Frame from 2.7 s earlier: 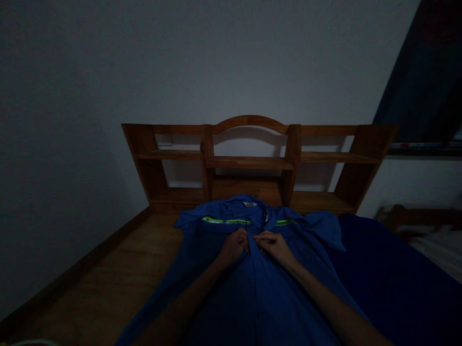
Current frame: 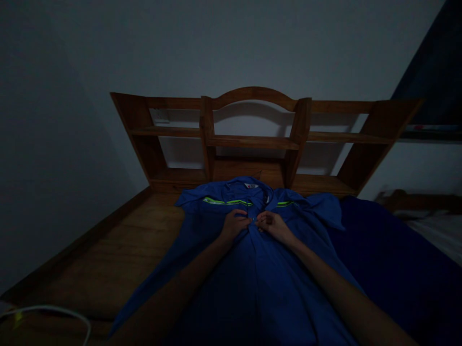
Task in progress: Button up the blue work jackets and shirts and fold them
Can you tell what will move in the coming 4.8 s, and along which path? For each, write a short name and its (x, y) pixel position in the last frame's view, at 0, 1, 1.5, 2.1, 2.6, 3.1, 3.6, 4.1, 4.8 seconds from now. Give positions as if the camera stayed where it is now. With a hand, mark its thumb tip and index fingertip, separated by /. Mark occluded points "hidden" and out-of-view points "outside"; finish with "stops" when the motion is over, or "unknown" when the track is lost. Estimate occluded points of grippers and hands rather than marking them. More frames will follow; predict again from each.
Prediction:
blue short-sleeved work shirt with neon stripes: (255, 253) (255, 253) (255, 253) (254, 251) (254, 256) (253, 273) (256, 275) (256, 274) (256, 269)
left hand: (253, 220)/(247, 214) (252, 220)/(251, 213) (255, 221)/(251, 213) (251, 218)/(249, 215) (250, 223)/(247, 217) (251, 264)/(252, 258) (258, 253)/(252, 251) (256, 260)/(260, 261) (255, 251)/(258, 255)
right hand: (257, 224)/(258, 220) (257, 222)/(258, 219) (258, 220)/(257, 219) (259, 223)/(256, 223) (267, 252)/(259, 250) (271, 279)/(257, 266) (279, 265)/(271, 251) (272, 269)/(264, 259) (263, 257)/(264, 254)

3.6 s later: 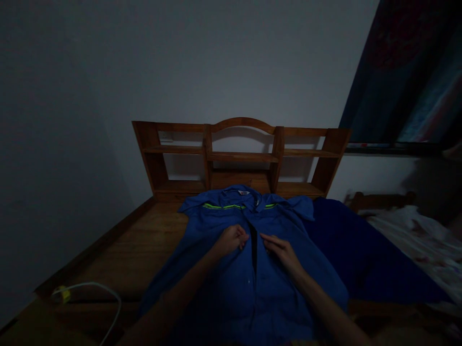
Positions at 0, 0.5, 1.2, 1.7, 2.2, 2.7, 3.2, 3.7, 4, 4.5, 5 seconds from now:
left hand: (251, 236)/(247, 236) (250, 243)/(253, 243) (249, 236)/(252, 239) (252, 238)/(250, 240) (251, 239)/(248, 236) (253, 240)/(249, 236) (256, 242)/(253, 238) (253, 238)/(251, 236) (252, 249)/(252, 247) (256, 281)/(261, 275) (254, 276)/(261, 269)
right hand: (266, 242)/(260, 234) (262, 244)/(256, 240) (255, 240)/(256, 239) (256, 241)/(255, 239) (256, 240)/(256, 238) (257, 236)/(257, 239) (257, 235)/(257, 240) (262, 233)/(259, 235) (268, 232)/(265, 233) (276, 287)/(265, 286) (272, 281)/(263, 274)

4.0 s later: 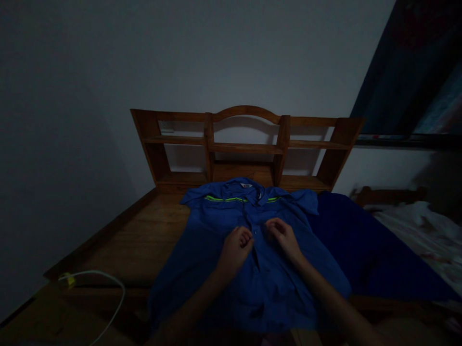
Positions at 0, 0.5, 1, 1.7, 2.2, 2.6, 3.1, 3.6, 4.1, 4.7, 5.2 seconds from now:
left hand: (253, 242)/(253, 241) (256, 275)/(262, 268) (255, 269)/(262, 262) (256, 260)/(258, 258) (256, 259)/(259, 259) (256, 255)/(259, 255) (256, 255)/(255, 257) (256, 257)/(254, 251) (255, 258)/(253, 252) (256, 259)/(253, 250) (262, 263)/(257, 252)
right hand: (270, 227)/(266, 227) (276, 282)/(265, 279) (273, 275)/(264, 268) (267, 264)/(261, 257) (267, 262)/(263, 259) (264, 260)/(264, 259) (263, 260)/(263, 261) (264, 261)/(262, 261) (265, 259)/(264, 260) (266, 263)/(258, 259) (267, 256)/(266, 264)

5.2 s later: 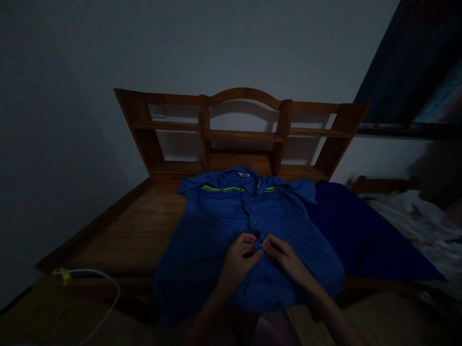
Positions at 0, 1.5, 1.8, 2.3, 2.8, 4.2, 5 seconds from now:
left hand: (261, 251)/(256, 241) (259, 251)/(257, 251) (262, 253)/(259, 251) (259, 251)/(260, 251) (260, 252)/(259, 251) (250, 281)/(250, 277) (268, 283)/(271, 272)
right hand: (266, 244)/(265, 252) (268, 244)/(267, 252) (267, 248)/(266, 249) (264, 256)/(264, 249) (264, 256)/(266, 248) (268, 245)/(267, 248) (281, 307)/(278, 288)

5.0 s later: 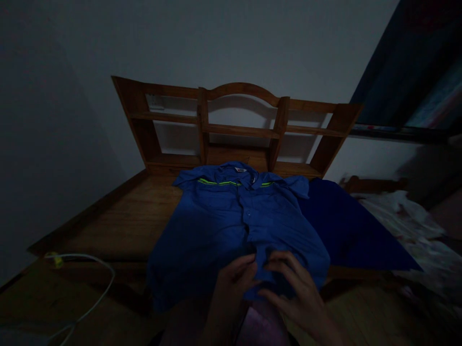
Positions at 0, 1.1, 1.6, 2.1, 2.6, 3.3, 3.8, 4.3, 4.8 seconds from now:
left hand: (257, 266)/(261, 258) (251, 282)/(258, 275) (256, 280)/(259, 283) (263, 233)/(261, 233) (258, 233)/(256, 234) (254, 229)/(255, 235) (256, 232)/(253, 234) (254, 235)/(249, 234) (255, 232)/(251, 229)
right hand: (268, 287)/(267, 271) (287, 260)/(289, 260) (292, 253)/(290, 253) (271, 234)/(268, 230) (266, 239)/(262, 235) (260, 236)/(261, 236) stops

